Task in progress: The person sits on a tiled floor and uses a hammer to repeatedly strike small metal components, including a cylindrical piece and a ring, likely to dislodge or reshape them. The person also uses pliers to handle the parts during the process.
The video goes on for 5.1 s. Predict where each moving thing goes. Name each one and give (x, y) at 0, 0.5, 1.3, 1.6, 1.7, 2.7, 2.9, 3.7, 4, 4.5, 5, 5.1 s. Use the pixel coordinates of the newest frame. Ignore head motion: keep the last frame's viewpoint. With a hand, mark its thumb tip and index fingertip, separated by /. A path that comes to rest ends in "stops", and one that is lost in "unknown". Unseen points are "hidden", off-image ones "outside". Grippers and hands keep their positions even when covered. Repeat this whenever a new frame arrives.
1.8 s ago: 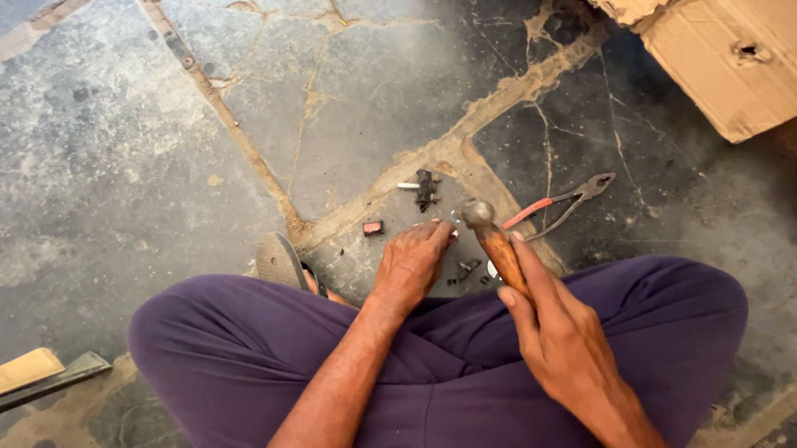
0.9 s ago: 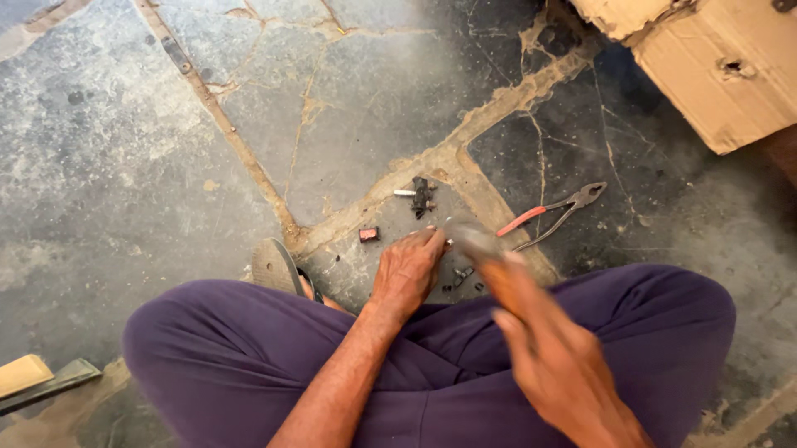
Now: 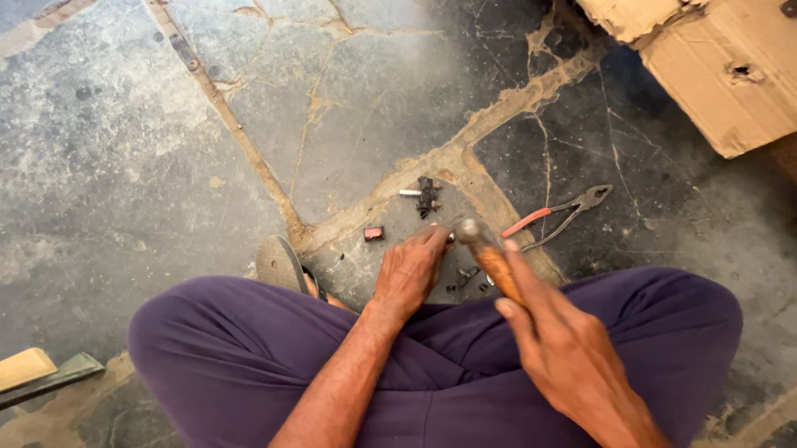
ball-peen hammer with wooden handle: (501, 273) (546, 289) (518, 285) (496, 275) (496, 275) (534, 275) (531, 275) (515, 277) (492, 271) (493, 272) (483, 291) (494, 293)
thin metal punch rod: (447, 240) (441, 237) (450, 236) (447, 241) (447, 241) (433, 229) (439, 233) (444, 235) (448, 242) (449, 242) (449, 234) (449, 231)
right hand: (501, 307)/(513, 242) (540, 316)/(565, 253) (516, 312)/(534, 252) (500, 306)/(511, 249) (499, 306)/(510, 251) (534, 305)/(553, 244) (531, 308)/(549, 248) (516, 308)/(533, 243) (501, 305)/(510, 241) (504, 305)/(508, 238) (490, 316)/(493, 260) (501, 316)/(507, 260)

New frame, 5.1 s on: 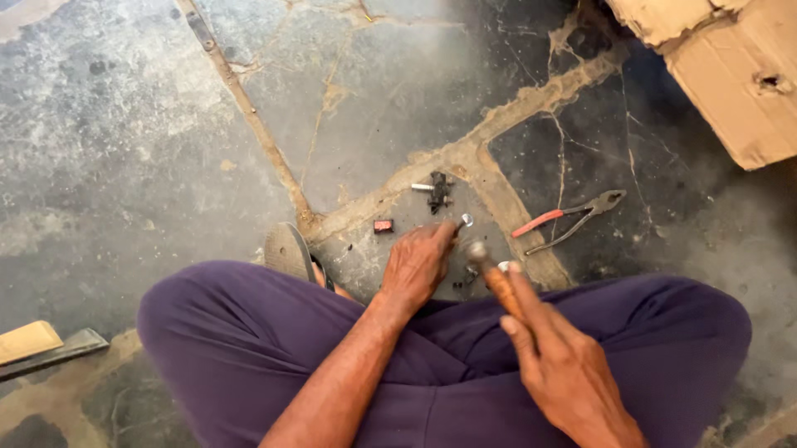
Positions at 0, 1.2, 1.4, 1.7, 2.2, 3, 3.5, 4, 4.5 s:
ball-peen hammer with wooden handle: (503, 292) (519, 273) (525, 275) (530, 250) (528, 273) (530, 273) (532, 275) stops
thin metal punch rod: (458, 228) (455, 222) (441, 218) (413, 207) (451, 227) (462, 201) (462, 210) stops
left hand: (450, 241)/(450, 234) (453, 241)/(446, 234) (450, 231)/(441, 227) (424, 212)/(418, 217) (452, 235)/(450, 226) (464, 215)/(461, 206) (470, 219)/(463, 216) (469, 225)/(462, 218) (469, 227)/(460, 222)
right hand: (509, 316)/(518, 260) (520, 303)/(538, 246) (526, 302)/(543, 244) (516, 248)/(510, 243) (504, 260)/(512, 238) (506, 261)/(514, 241) (509, 262)/(519, 253) (512, 263)/(522, 258) (515, 261)/(523, 259)

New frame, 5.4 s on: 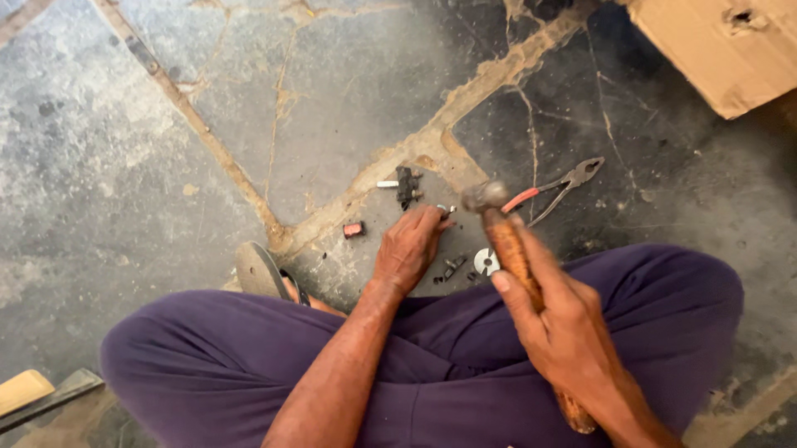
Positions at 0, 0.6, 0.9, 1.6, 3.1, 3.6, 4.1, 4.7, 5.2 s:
ball-peen hammer with wooden handle: (519, 274) (678, 273) (483, 279) (536, 276) (501, 261) (508, 260) (508, 260) (497, 260) (509, 258)
thin metal punch rod: (447, 213) (448, 213) (455, 208) (425, 202) (435, 207) (424, 200) (423, 201) (434, 209) (435, 205)
left hand: (448, 225)/(438, 221) (450, 225)/(438, 221) (437, 230)/(441, 217) (437, 211)/(425, 208) (438, 215)/(431, 209) (434, 212)/(423, 209) (435, 214)/(427, 209) stops
right hand: (499, 276)/(517, 220) (546, 287)/(578, 221) (476, 290)/(488, 237) (529, 262)/(528, 227) (484, 254)/(495, 203) (488, 254)/(502, 199) (489, 255)/(504, 204) (481, 260)/(497, 205) (493, 253)/(511, 193)

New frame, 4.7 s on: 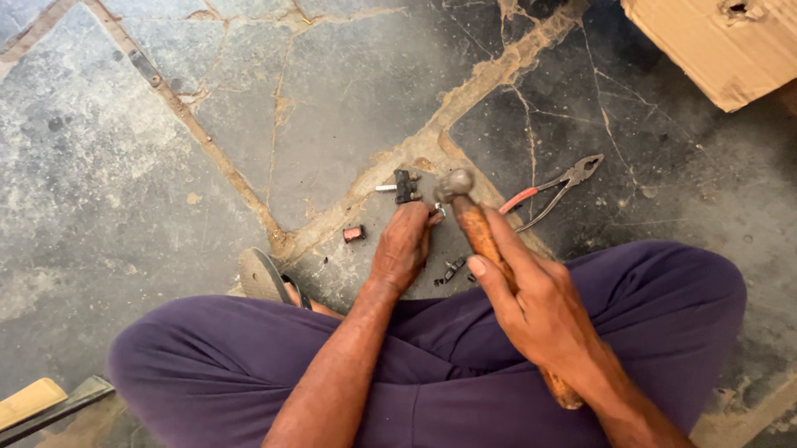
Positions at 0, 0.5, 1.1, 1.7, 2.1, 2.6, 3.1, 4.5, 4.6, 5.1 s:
ball-peen hammer with wooden handle: (494, 261) (504, 260) (521, 254) (523, 262) (519, 264) (489, 269) (523, 257) (517, 256) (515, 257) (507, 269)
thin metal punch rod: (433, 212) (434, 207) (411, 197) (415, 200) (424, 203) (431, 206) (431, 202) (419, 196) (421, 197) (429, 200)
right hand: (478, 262)/(493, 206) (489, 254)/(506, 194) (511, 254)/(528, 195) (504, 251)/(514, 203) (499, 257)/(515, 205) (471, 265)/(481, 208) (517, 271)/(546, 198) (505, 237)/(497, 206) (502, 238)/(495, 208) (493, 277)/(514, 202)

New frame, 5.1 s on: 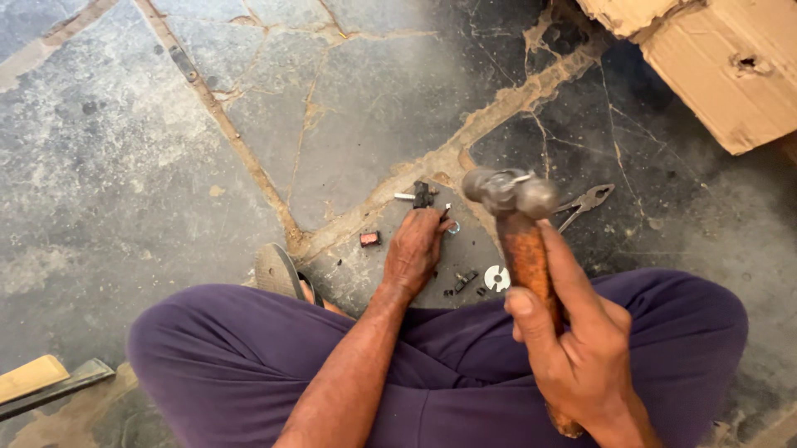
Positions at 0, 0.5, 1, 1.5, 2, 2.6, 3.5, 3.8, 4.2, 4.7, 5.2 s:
ball-peen hammer with wooden handle: (533, 276) (563, 262) (512, 257) (516, 204) (488, 206) stops
thin metal punch rod: (445, 213) (449, 213) (449, 206) (372, 202) (480, 260) (503, 216) (505, 216) (494, 222) (471, 254) (474, 285) (478, 280)
left hand: (448, 224)/(442, 217) (450, 225)/(444, 221) (446, 225)/(440, 222) (381, 203)/(385, 206) (464, 292)/(451, 278) (418, 253)/(409, 222) (401, 251)/(440, 224) (414, 238)/(432, 211) (414, 232)/(425, 204) (410, 242)/(434, 213) (407, 244)/(432, 207)
right hand: (513, 286)/(538, 217) (552, 286)/(585, 206) (496, 252)/(509, 205) (497, 203)/(521, 164) (480, 244)/(468, 260) (533, 202)/(511, 214) (534, 201)/(511, 213) (501, 210)/(488, 225) (470, 234)/(452, 228) (487, 230)/(450, 239) (477, 234)/(451, 245)

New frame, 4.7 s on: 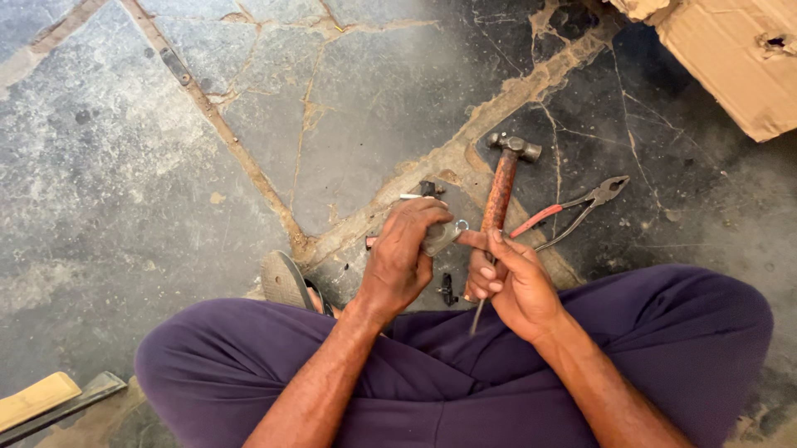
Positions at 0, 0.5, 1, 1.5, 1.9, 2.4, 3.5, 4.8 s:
ball-peen hammer with wooden handle: (498, 204) (498, 204) (498, 204) (498, 204) (498, 204) (498, 204) (499, 207) (577, 169)
thin metal punch rod: (486, 286) (489, 281) (495, 218) (480, 248) (458, 251) (455, 247) (439, 235) (422, 241)
grey cylindrical metal housing: (437, 235) (436, 234) (430, 248) (435, 256) (437, 253) stops
left hand: (418, 246)/(443, 215) (415, 247)/(440, 208) (414, 266)/(441, 235) (434, 274)/(446, 231) (436, 272)/(446, 236) (423, 264)/(432, 247) (440, 261)/(448, 236) (430, 260)/(431, 250)
right hand: (497, 230)/(459, 240) (487, 233)/(460, 244) (496, 225)/(487, 213) (480, 243)/(472, 232) (460, 248)/(455, 244) (454, 249)/(450, 243) (479, 213)/(491, 200) (540, 200)/(550, 164)

